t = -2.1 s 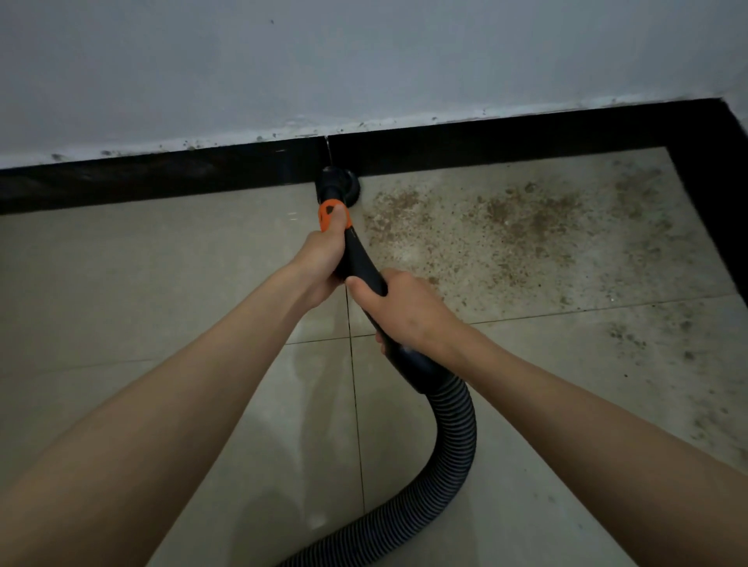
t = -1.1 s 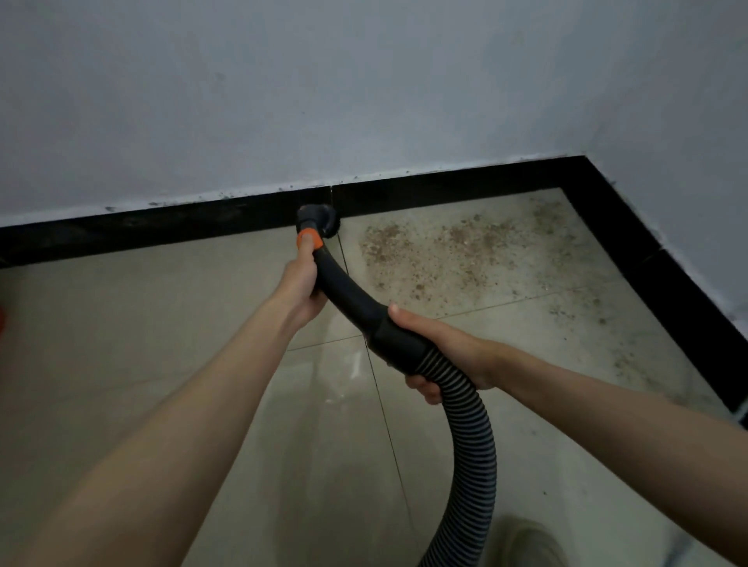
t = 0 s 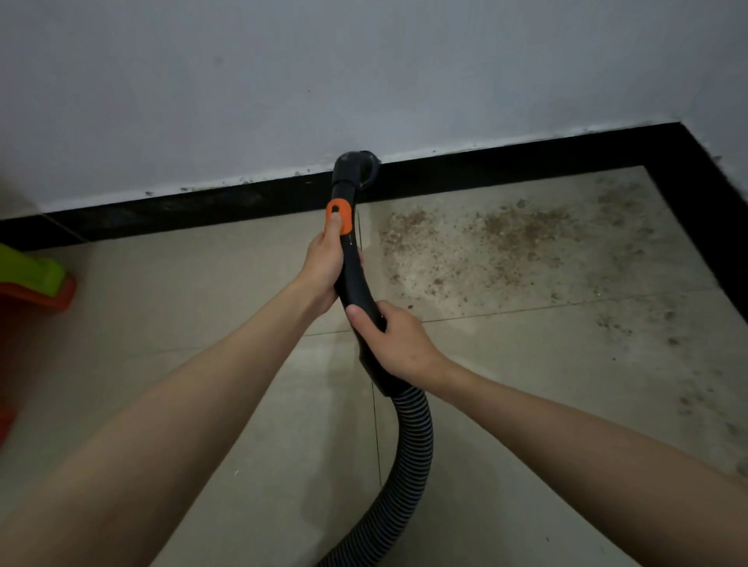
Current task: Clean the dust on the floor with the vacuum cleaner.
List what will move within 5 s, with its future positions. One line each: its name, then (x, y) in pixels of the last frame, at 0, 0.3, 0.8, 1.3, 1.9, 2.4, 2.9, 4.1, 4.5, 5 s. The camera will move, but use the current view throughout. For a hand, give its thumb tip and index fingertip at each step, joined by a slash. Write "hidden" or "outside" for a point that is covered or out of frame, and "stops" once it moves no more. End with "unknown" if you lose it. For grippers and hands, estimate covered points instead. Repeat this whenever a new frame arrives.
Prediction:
black vacuum hose with orange-trimmed handle and brush nozzle: (359, 298) (383, 290) (407, 292) (426, 294) (478, 286) (422, 293) (377, 288) (476, 298) (469, 278) (413, 293)
left hand: (337, 214)/(355, 238) (339, 233)/(361, 250) (372, 239)/(382, 261) (394, 239)/(397, 260) (464, 223)/(449, 247) (399, 233)/(401, 257) (348, 234)/(353, 255) (466, 234)/(462, 259) (463, 215)/(457, 244) (386, 236)/(392, 259)
right hand: (346, 302)/(362, 325) (381, 298)/(401, 319) (406, 299)/(421, 311) (426, 297)/(437, 312) (477, 289)/(483, 309) (418, 297)/(429, 314) (373, 289)/(384, 308) (476, 299)/(480, 326) (467, 279)/(473, 303) (407, 293)/(420, 316)

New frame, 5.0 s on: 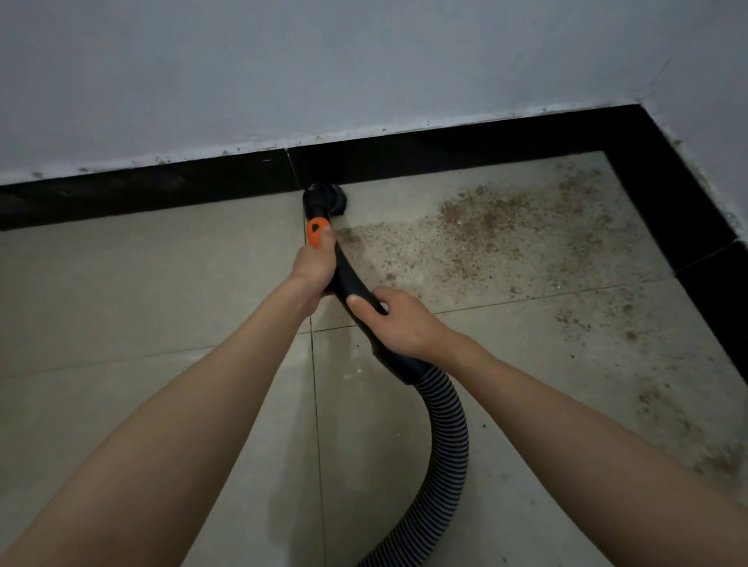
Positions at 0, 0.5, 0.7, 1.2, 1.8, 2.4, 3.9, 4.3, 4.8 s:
black vacuum hose with orange-trimmed handle and brush nozzle: (356, 291) (348, 338) (349, 337) (388, 330) (438, 322) (369, 301) (423, 349) (429, 328) (377, 337)
left hand: (326, 225)/(336, 251) (313, 270)/(323, 294) (314, 271)/(325, 292) (362, 259)/(366, 284) (432, 248)/(418, 274) (351, 235)/(354, 261) (415, 273)/(419, 301) (428, 253)/(422, 282) (359, 267)/(361, 290)
right hand: (347, 292)/(363, 318) (341, 345)/(362, 366) (341, 345)/(363, 369) (386, 339)/(400, 368) (438, 329)/(446, 363) (364, 303)/(378, 340) (419, 358)/(424, 391) (424, 331)/(426, 366) (371, 344)/(384, 379)

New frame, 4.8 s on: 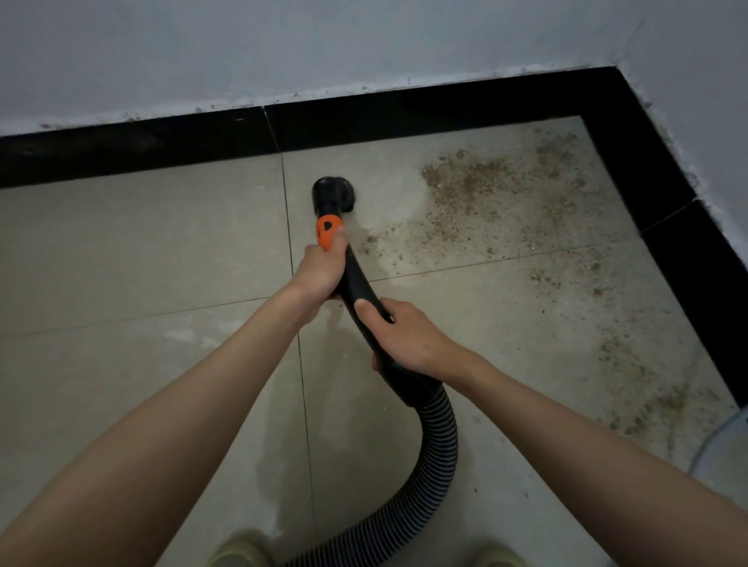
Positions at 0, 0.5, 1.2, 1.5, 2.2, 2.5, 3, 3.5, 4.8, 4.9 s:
black vacuum hose with orange-trimmed handle and brush nozzle: (359, 293) (355, 348) (417, 326) (378, 321) (350, 371) (368, 353) (447, 341) (395, 349) (408, 399) (427, 388)
left hand: (340, 226)/(343, 251) (325, 280)/(331, 303) (410, 255)/(405, 283) (363, 256)/(362, 279) (325, 307)/(339, 331) (353, 296)/(365, 321) (443, 279)/(448, 314) (379, 289)/(389, 318) (390, 333)/(400, 366) (416, 323)/(423, 355)
right hand: (352, 297)/(366, 330) (348, 360)/(371, 392) (408, 336)/(420, 361) (371, 329)/(383, 351) (346, 384)/(361, 409) (359, 365)/(374, 394) (441, 348)/(443, 384) (391, 354)/(396, 386) (405, 406)/(407, 439) (425, 393)/(425, 425)

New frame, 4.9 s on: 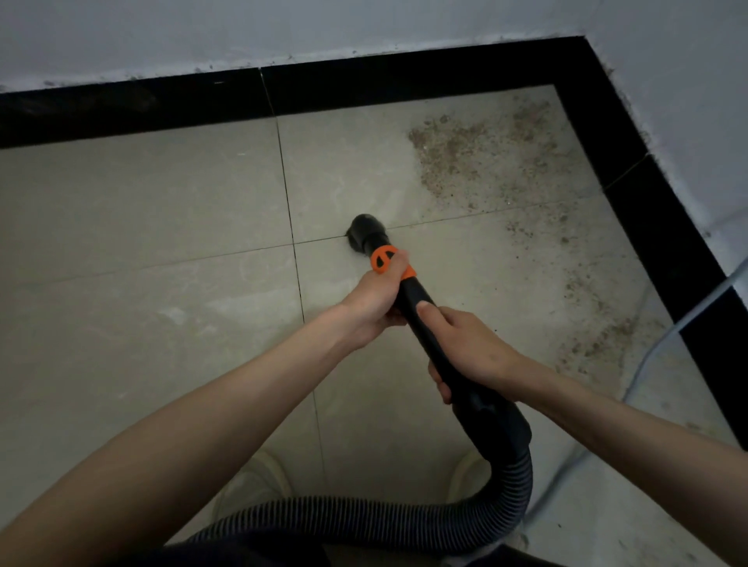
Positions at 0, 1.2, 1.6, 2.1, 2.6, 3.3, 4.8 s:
black vacuum hose with orange-trimmed handle and brush nozzle: (416, 304) (447, 276) (438, 217) (410, 162) (420, 194) (419, 197) (497, 194)
left hand: (406, 252)/(412, 279) (449, 227)/(448, 256) (429, 174)/(439, 203) (406, 123)/(411, 153) (386, 115)/(400, 140) (384, 114)/(400, 147) (495, 123)/(480, 140)
right hand: (415, 302)/(415, 333) (446, 271)/(444, 307) (433, 210)/(431, 244) (402, 155)/(410, 185) (428, 197)/(432, 215) (446, 188)/(429, 236) (499, 199)/(504, 202)

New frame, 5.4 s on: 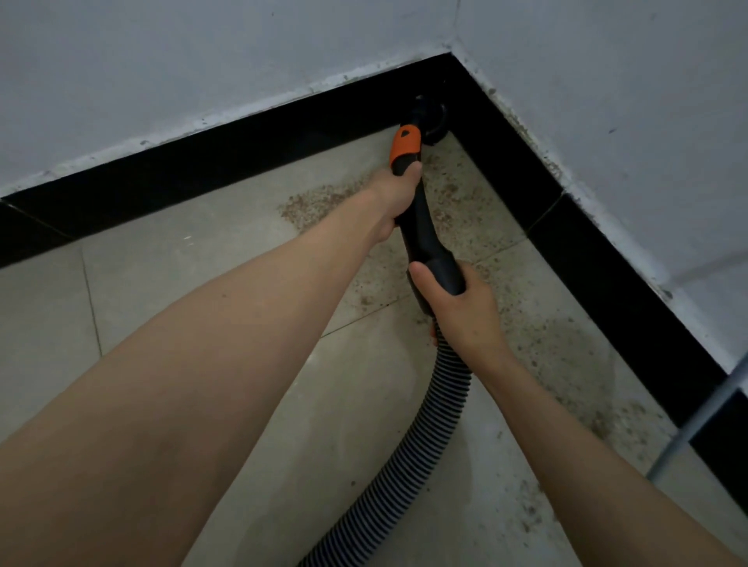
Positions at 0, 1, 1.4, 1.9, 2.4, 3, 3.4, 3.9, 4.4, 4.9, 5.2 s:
black vacuum hose with orange-trimmed handle and brush nozzle: (425, 247) (295, 334) (258, 368) (320, 366) (373, 346) (437, 302) (461, 274) (456, 242) (460, 264) (470, 289) (487, 291)
left hand: (417, 166)/(409, 183) (234, 214)/(263, 246) (194, 255)/(225, 284) (261, 254)/(284, 282) (319, 231)/(331, 259) (405, 190)/(399, 219) (435, 165)/(425, 199) (435, 139)/(429, 171) (442, 154)/(432, 193) (466, 174)/(449, 205) (483, 176)/(463, 202)
right hand: (412, 260)/(423, 271) (283, 380)/(308, 363) (245, 430)/(278, 409) (317, 431)/(342, 410) (373, 391)/(389, 382) (441, 335)/(454, 345) (466, 298)/(474, 301) (458, 260)/(470, 264) (467, 284)/(467, 289) (475, 317)/(476, 329) (512, 321)/(471, 326)

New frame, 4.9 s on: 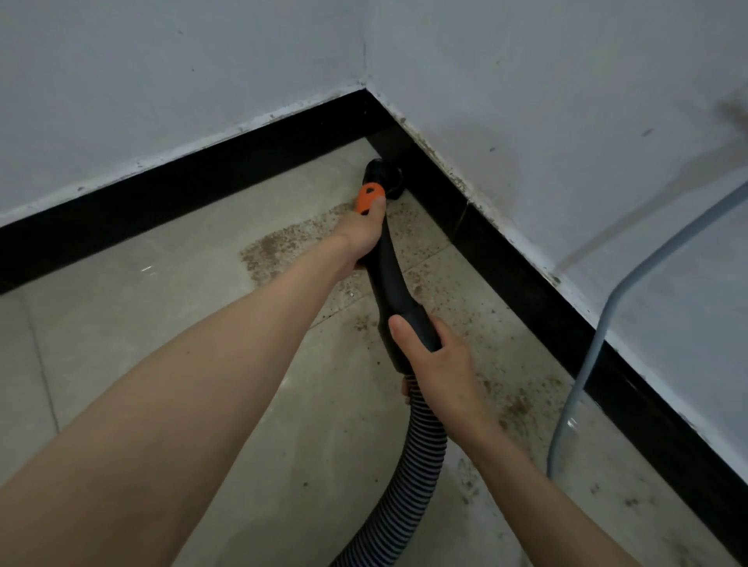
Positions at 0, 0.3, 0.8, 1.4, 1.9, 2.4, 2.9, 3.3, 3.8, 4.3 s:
black vacuum hose with orange-trimmed handle and brush nozzle: (393, 293) (403, 293) (419, 301) (379, 326) (320, 367) (271, 391) (258, 422) (296, 429) (338, 417) (370, 395)
left hand: (380, 194)/(375, 222) (392, 195)/(384, 218) (420, 204)/(404, 225) (371, 225)/(365, 241) (306, 254)/(307, 276) (246, 288)/(255, 304) (217, 306)/(215, 319) (236, 327)/(240, 344) (281, 314)/(274, 331) (319, 289)/(310, 306)
right hand: (388, 317)/(395, 327) (407, 315)/(391, 325) (432, 317)/(388, 339) (392, 346)/(348, 369) (325, 391)/(289, 427) (246, 450)/(268, 447) (226, 491)/(270, 486) (291, 500)/(320, 476) (340, 472)/(359, 455) (373, 444)/(389, 434)

